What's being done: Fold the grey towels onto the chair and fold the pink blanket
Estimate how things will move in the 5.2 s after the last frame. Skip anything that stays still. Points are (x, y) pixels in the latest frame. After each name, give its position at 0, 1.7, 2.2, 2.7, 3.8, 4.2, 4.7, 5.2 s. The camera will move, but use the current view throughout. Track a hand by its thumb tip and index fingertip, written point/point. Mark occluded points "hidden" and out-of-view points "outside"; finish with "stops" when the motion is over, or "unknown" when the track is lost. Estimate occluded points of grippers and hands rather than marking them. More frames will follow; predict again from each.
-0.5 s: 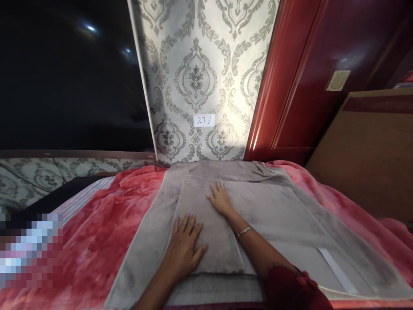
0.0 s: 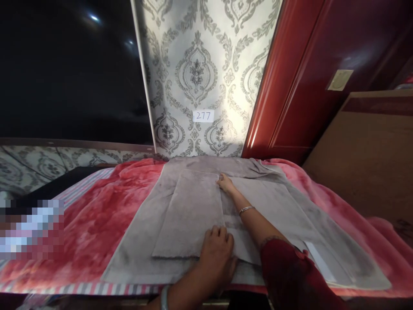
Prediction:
grey towel with white label: (236, 220) (214, 215) (192, 207) (169, 210) (195, 217) stops
left hand: (237, 257)/(230, 240) (180, 227)/(178, 210) (183, 228)/(184, 211) (142, 215)/(144, 201) (181, 236)/(185, 217) (181, 232)/(184, 215) (193, 241)/(197, 222) (195, 245)/(200, 226)
right hand: (216, 182)/(217, 174) (208, 184)/(209, 178) unknown

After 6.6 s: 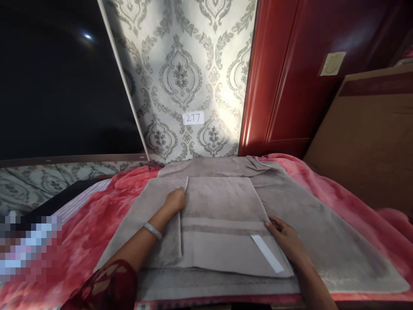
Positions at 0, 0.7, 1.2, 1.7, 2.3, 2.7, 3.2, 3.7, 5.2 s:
grey towel with white label: (197, 224) (197, 223) (190, 225) (167, 222) (170, 219) (172, 223) (170, 223) (171, 227) (167, 205)
right hand: (266, 222)/(263, 217) (266, 221)/(262, 218) (258, 214)/(249, 204) (137, 205)/(134, 193) (182, 202)/(180, 198) (183, 204)/(186, 190) (185, 201)/(186, 190) (172, 188)/(172, 177) (166, 153)/(170, 150)

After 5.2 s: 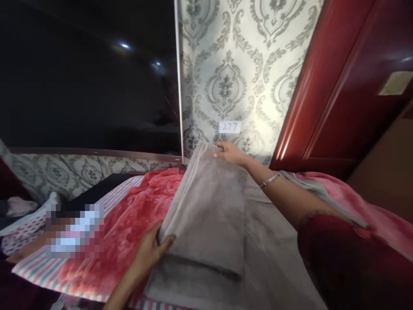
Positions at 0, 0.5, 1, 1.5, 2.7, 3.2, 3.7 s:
grey towel with white label: (208, 208) (253, 214) (240, 238) (243, 239) (237, 237) (276, 211) (262, 234)
left hand: (174, 233)/(171, 226) (182, 229)/(191, 224) (197, 258)/(181, 237) (190, 240)/(189, 231) (225, 263)/(208, 237) (228, 197)/(226, 183) (201, 218)/(202, 213)
right hand: (213, 157)/(217, 154) (320, 230)/(309, 217) (319, 288)/(300, 259) (298, 247)/(291, 226) (285, 212)/(278, 206) (359, 204)/(344, 190) (344, 296)/(323, 270)

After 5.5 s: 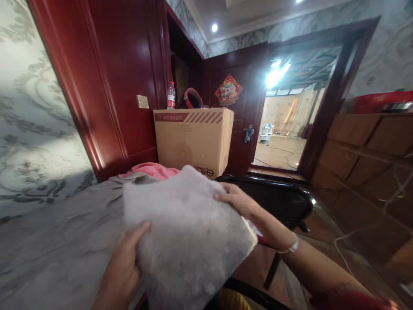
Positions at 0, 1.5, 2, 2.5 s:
grey towel with white label: (187, 237) (252, 194) (252, 194) hidden
left hand: (151, 228)/(149, 220) (249, 190)/(246, 173) (178, 233)/(180, 210) outside

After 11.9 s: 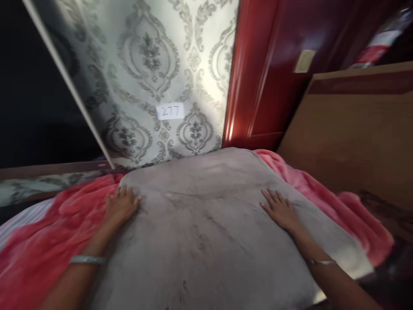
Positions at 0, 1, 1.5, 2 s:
grey towel with red embroidery: (210, 228) (209, 206) stops
right hand: (262, 203)/(262, 192) (249, 168)/(248, 161) (252, 171)/(252, 166) (268, 189)/(266, 182)

